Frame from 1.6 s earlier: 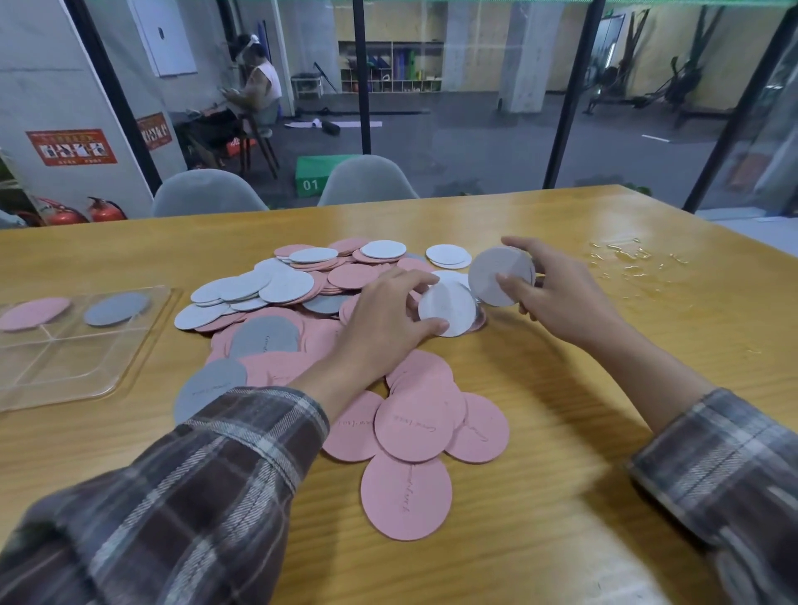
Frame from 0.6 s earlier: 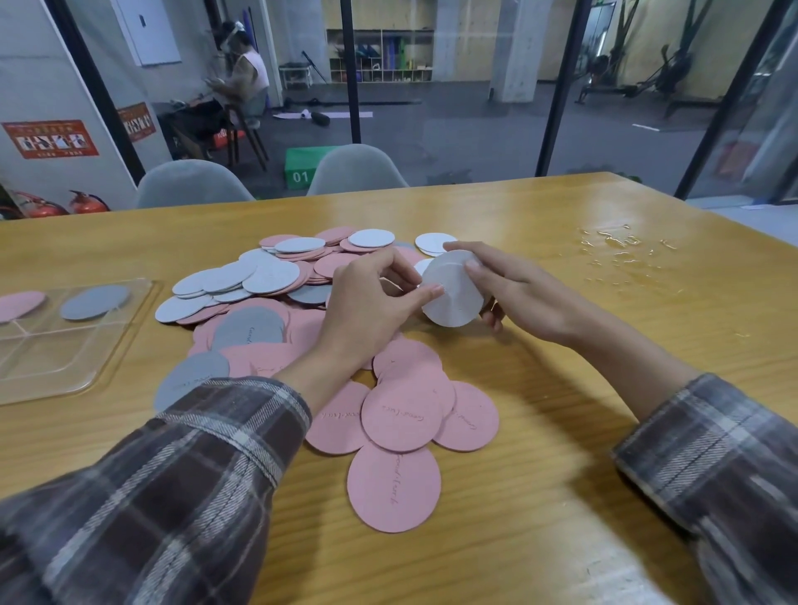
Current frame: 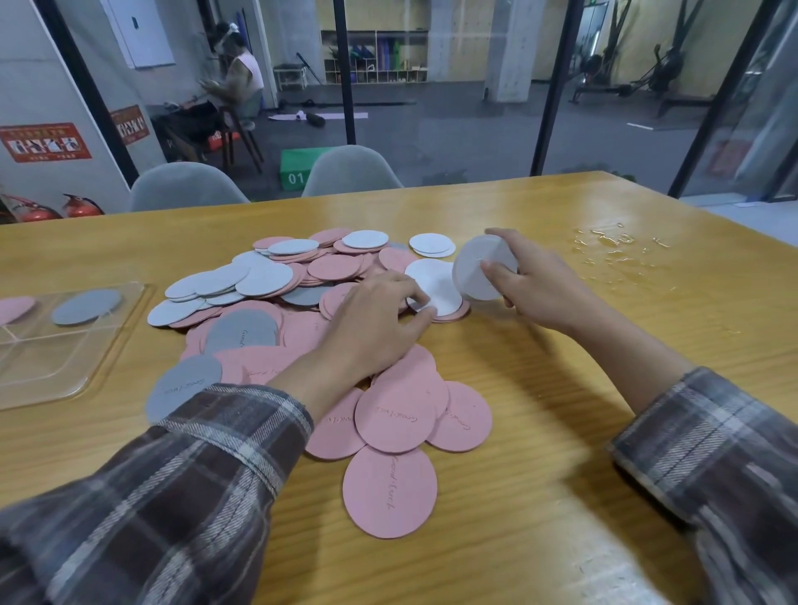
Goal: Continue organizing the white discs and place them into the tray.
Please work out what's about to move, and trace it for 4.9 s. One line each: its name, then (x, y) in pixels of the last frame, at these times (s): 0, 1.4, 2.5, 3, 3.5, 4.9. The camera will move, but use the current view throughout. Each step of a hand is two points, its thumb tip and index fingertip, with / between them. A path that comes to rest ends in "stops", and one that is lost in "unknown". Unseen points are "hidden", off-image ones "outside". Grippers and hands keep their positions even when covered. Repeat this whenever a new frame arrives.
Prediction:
stack of white discs: (484, 267) (474, 273) (482, 268) (474, 268) (452, 284) (487, 268)
white disc: (435, 293) (479, 270) hidden hidden hidden hidden
left hand: (433, 309)/(427, 312) (429, 305)/(427, 283) (430, 319)/(429, 269) (426, 298)/(420, 272) (433, 285)/(422, 269) (440, 315)/(437, 293)
right hand: (485, 259)/(484, 228) (476, 264)/(471, 242) (486, 260)/(486, 224) (476, 260)/(464, 233) (456, 263)/(438, 242) (490, 258)/(490, 226)

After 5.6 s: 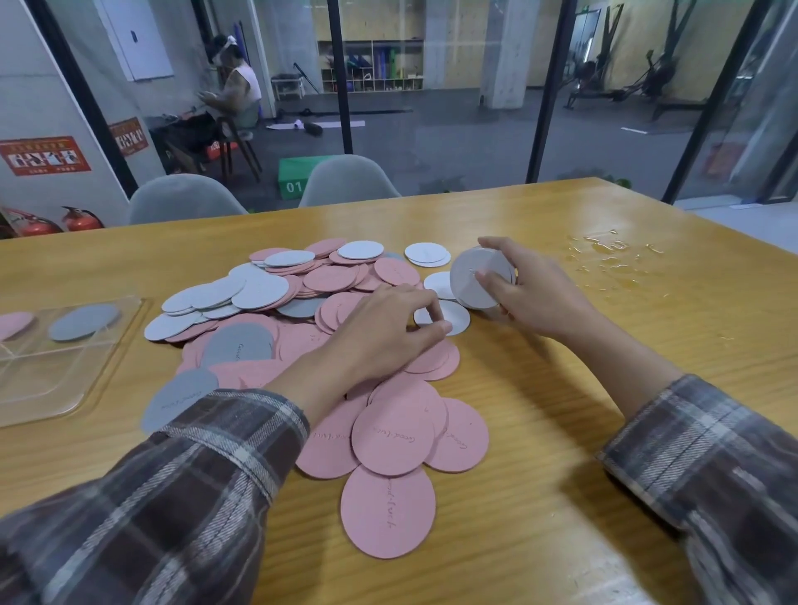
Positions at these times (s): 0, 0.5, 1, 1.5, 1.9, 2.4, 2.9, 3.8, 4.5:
stack of white discs: (481, 277) (485, 276) (462, 288) (489, 278) (504, 275) (509, 273) (504, 273) (490, 278) (497, 274)
white disc: (445, 318) (446, 313) (457, 297) hidden hidden hidden hidden hidden hidden
white disc: (440, 284) (440, 284) (440, 284) (440, 284) (452, 285) (459, 300) (459, 307) (486, 280) hidden
left hand: (447, 323)/(436, 328) (456, 329)/(455, 295) (444, 294)/(432, 277) (441, 281)/(440, 269) (456, 300)/(444, 282) (455, 293)/(446, 297) (454, 306)/(461, 282) (465, 283)/(452, 284) (449, 304)/(440, 293)
right hand: (482, 270)/(482, 238) (489, 266)/(486, 234) (478, 267)/(452, 248) (492, 269)/(486, 235) (505, 266)/(503, 235) (515, 264)/(513, 234) (513, 264)/(511, 232) (507, 256)/(489, 240) (503, 263)/(501, 232)

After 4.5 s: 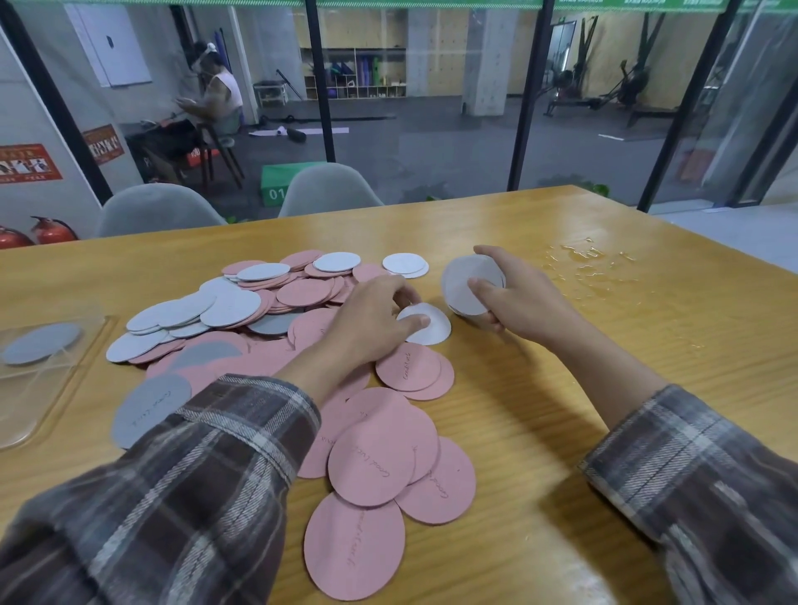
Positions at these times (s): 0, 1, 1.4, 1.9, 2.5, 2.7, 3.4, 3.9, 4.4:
stack of white discs: (473, 286) (457, 288) (454, 294) (447, 292) (440, 294) (437, 294) (434, 296) (337, 323) (120, 339)
white disc: (425, 323) (430, 311) (438, 302) hidden hidden hidden hidden hidden hidden
left hand: (425, 317)/(417, 306) (412, 291)/(412, 292) (412, 297)/(413, 291) (422, 295)/(411, 277) (420, 304)/(420, 281) (423, 314)/(421, 280) (409, 303)/(413, 289) (304, 331)/(309, 288) (48, 360)/(49, 326)
right hand: (478, 275)/(475, 243) (468, 283)/(445, 266) (471, 277)/(444, 266) (451, 297)/(453, 235) (444, 306)/(448, 272) (436, 310)/(454, 261) (443, 308)/(447, 282) (342, 339)/(339, 312) (91, 362)/(121, 323)

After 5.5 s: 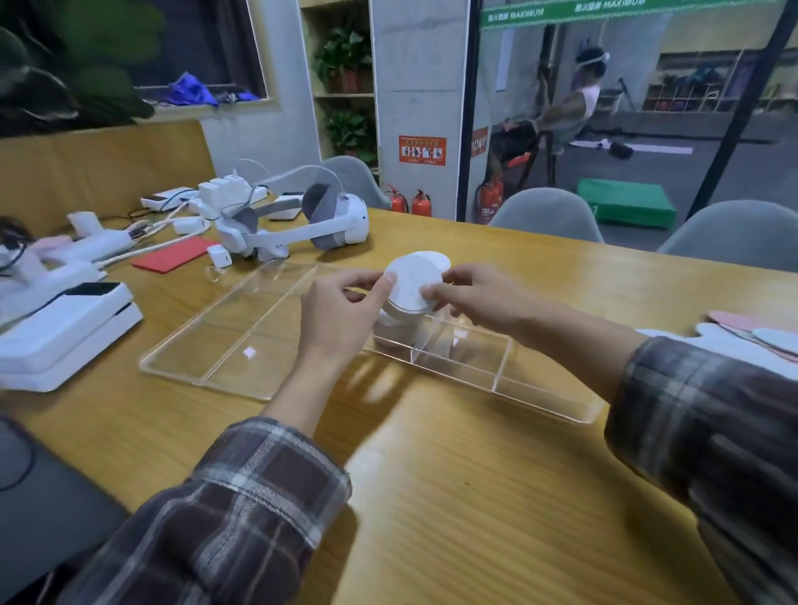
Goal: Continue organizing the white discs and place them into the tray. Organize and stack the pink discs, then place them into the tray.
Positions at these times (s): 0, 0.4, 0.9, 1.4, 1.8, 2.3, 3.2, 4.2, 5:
stack of white discs: (410, 287) (400, 293) (400, 300) (399, 300) (385, 292) stops
left hand: (389, 272)/(389, 275) (379, 276)/(370, 315) (395, 333)/(377, 266) (404, 329)/(375, 261) (504, 327)/(496, 299) outside outside outside outside
right hand: (423, 286)/(427, 297) (420, 277)/(422, 311) (410, 329)/(410, 314) (418, 328)/(420, 311) (539, 340)/(538, 308) outside outside outside outside

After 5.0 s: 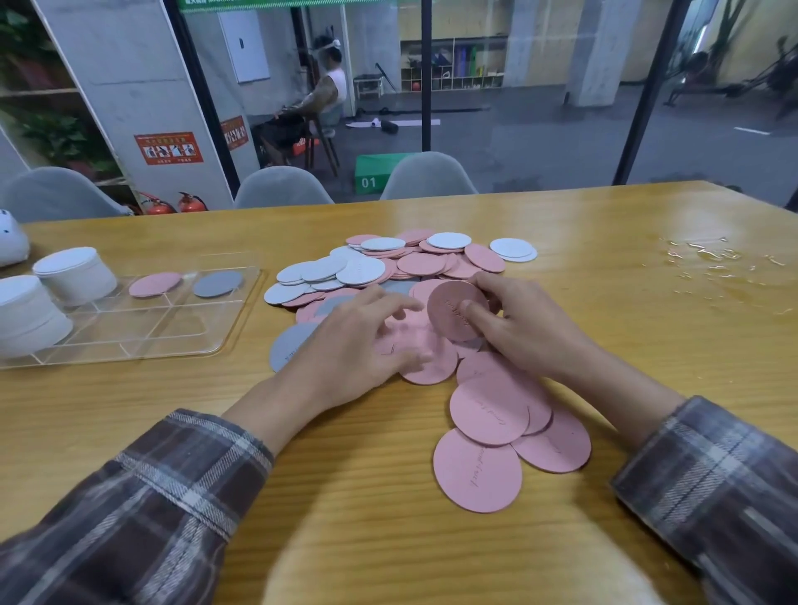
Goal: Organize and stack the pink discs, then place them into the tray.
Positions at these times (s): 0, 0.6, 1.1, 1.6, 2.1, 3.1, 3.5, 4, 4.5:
stack of pink discs: (458, 311) (455, 308) (444, 326) (459, 311) (440, 321) (471, 316) (465, 317) (486, 307) (494, 304)
pink disc: (428, 357) (425, 347) (440, 331) hidden hidden hidden hidden hidden hidden
pink disc: hidden hidden (422, 365) (424, 354) (433, 325) hidden hidden hidden hidden
pink disc: (489, 410) (489, 410) (489, 410) (489, 410) (489, 410) (466, 382) (462, 331) hidden hidden
pink disc: hidden hidden hidden hidden hidden (515, 401) (515, 401) (515, 401) (477, 371)
left hand: (432, 361)/(424, 313) (415, 343)/(420, 311) (421, 322)/(417, 297) (423, 360)/(420, 325) (417, 319)/(409, 304) (455, 375)/(454, 351) (445, 325)/(436, 314) (491, 363)/(469, 356) (470, 372)/(473, 337)
right hand: (466, 302)/(478, 317) (470, 291)/(463, 304) (438, 322)/(440, 315) (461, 302)/(461, 295) (456, 296)/(449, 319) (476, 308)/(470, 308) (476, 296)/(474, 317) (485, 307)/(484, 297) (500, 297)/(492, 297)

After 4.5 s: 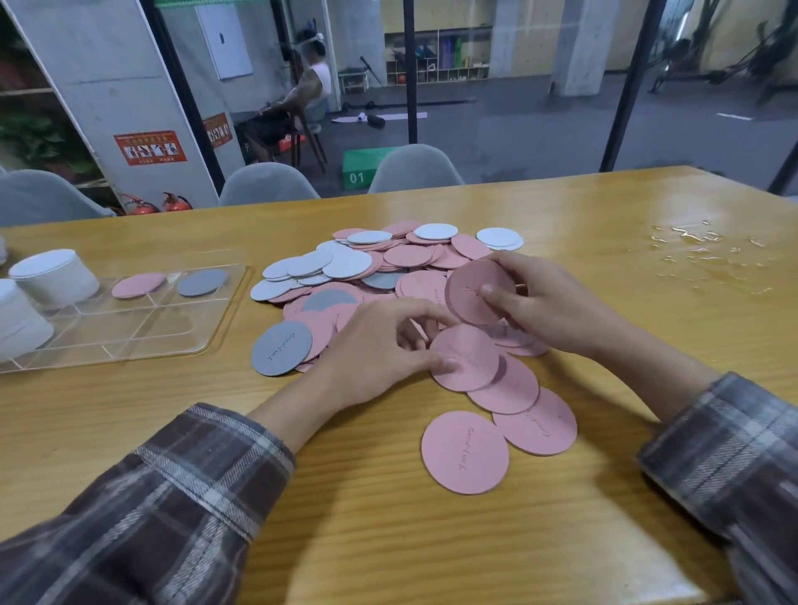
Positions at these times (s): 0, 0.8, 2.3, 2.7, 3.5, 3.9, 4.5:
stack of pink discs: (480, 292) (471, 299) (475, 295) (472, 299) (466, 307) (467, 307) (460, 302)
pink disc: (464, 358) (471, 299) hidden hidden hidden hidden hidden
pink disc: (507, 385) (507, 385) (474, 295) hidden hidden hidden hidden
pink disc: hidden (466, 361) (480, 369) (463, 356) (465, 307) hidden hidden
pink disc: (464, 452) (464, 452) (464, 452) (464, 452) (464, 452) (458, 419) (452, 323)
left hand: (458, 360)/(460, 325) (468, 334)/(450, 322) (481, 377)/(477, 337) (455, 349)/(450, 328) (468, 357)/(449, 348) (463, 404)/(467, 382) (430, 320)/(418, 311)
right hand: (486, 285)/(478, 285) (470, 298)/(473, 296) (475, 292)/(464, 278) (485, 279)/(473, 293) (466, 307)/(460, 296) (466, 309)/(461, 295) (474, 284)/(471, 308)

